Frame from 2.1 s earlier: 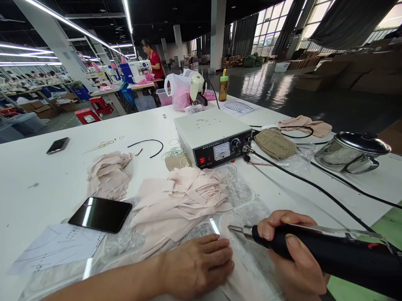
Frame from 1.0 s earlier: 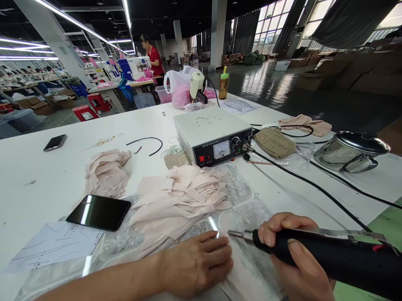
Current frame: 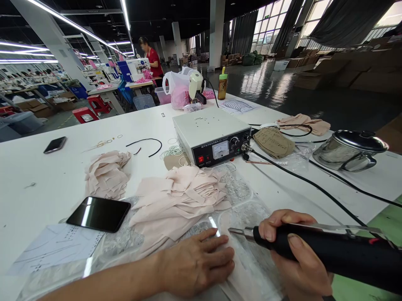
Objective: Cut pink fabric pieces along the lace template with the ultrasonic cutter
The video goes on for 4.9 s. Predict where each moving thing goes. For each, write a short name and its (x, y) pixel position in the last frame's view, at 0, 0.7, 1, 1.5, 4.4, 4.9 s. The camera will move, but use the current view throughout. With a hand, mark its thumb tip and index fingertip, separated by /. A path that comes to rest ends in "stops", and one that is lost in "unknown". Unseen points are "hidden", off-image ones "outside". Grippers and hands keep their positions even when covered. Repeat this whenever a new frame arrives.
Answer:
black handheld ultrasonic cutter: (327, 249) (327, 254) (334, 257) outside hidden hidden
pale pink fabric piece: (239, 270) (239, 272) (239, 271) (241, 277) (241, 283) (241, 281)
right hand: (292, 230)/(290, 225) (293, 237)/(291, 230) (295, 235)/(293, 231) (354, 281)/(338, 274) unknown

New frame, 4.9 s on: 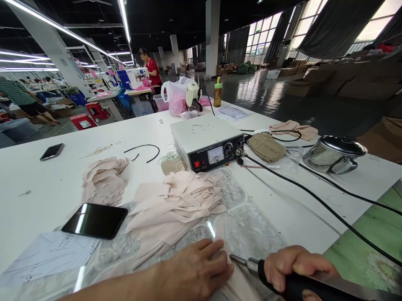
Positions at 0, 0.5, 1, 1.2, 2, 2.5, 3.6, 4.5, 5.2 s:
black handheld ultrasonic cutter: hidden hidden (325, 280) (322, 278) (323, 272) (374, 287) (279, 263) (279, 263) hidden
pale pink fabric piece: (236, 283) (236, 280) (237, 279) (236, 278) (236, 279) (224, 280) outside outside outside
left hand: (223, 281)/(232, 267) (226, 279)/(233, 268) (226, 278)/(232, 267) (227, 278)/(232, 267) (224, 277)/(231, 267) (205, 297)/(215, 277) (175, 281)/(182, 286) outside outside

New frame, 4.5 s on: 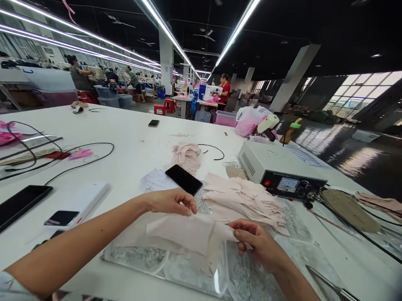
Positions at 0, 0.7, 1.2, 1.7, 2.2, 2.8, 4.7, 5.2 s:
pale pink fabric piece: (188, 233) (157, 228) (148, 235) (137, 227) (156, 187) (162, 175) (176, 177) (176, 177)
left hand: (194, 218)/(192, 216) (157, 230)/(158, 242) (152, 249)/(157, 243) (140, 212)/(147, 214) (159, 171)/(159, 167) (173, 200)/(173, 202) (237, 185)/(238, 182) (236, 183)/(235, 184)
right hand: (233, 230)/(229, 232) (213, 259)/(200, 260) unknown

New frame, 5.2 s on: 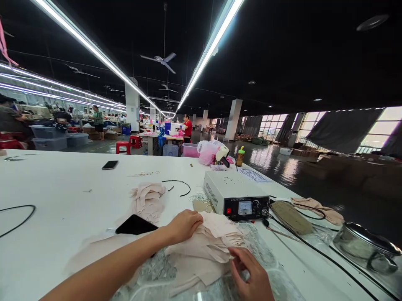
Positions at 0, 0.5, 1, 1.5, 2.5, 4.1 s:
pale pink fabric piece: (198, 248) (198, 295) outside outside (186, 292) (189, 299)
left hand: (202, 225)/(201, 226) outside outside outside outside outside
right hand: (231, 259)/(227, 250) outside outside outside outside outside

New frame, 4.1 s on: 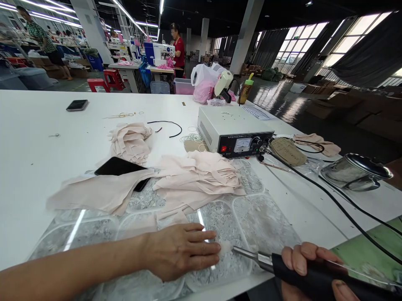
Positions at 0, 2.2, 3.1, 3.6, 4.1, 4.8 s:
black handheld ultrasonic cutter: (327, 280) hidden hidden hidden (296, 280) hidden
left hand: (201, 269)/(217, 264) (201, 270)/(215, 263) (200, 271)/(215, 263) (200, 269)/(209, 266) stops

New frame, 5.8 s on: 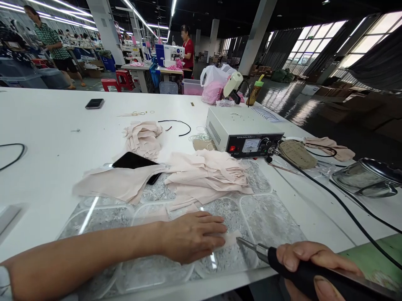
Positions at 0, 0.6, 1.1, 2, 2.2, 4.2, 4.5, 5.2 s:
black handheld ultrasonic cutter: (320, 280) (344, 268) (344, 266) (322, 269) (318, 268) hidden hidden (349, 279)
pale pink fabric piece: (179, 217) (183, 238) (183, 233) (185, 237) (185, 236) (185, 240) (187, 242) (225, 249)
left hand: (214, 253)/(223, 246) (218, 245)/(229, 241) (219, 242)/(221, 243) (217, 243)/(218, 241) (217, 245)/(218, 242) (212, 247)/(217, 245) (218, 239)/(221, 235) (211, 263)/(219, 253)
right hand: (321, 268)/(319, 265) (319, 248)/(320, 243) (321, 244)/(320, 242) (318, 258)/(315, 256) (317, 257)/(311, 261) unknown

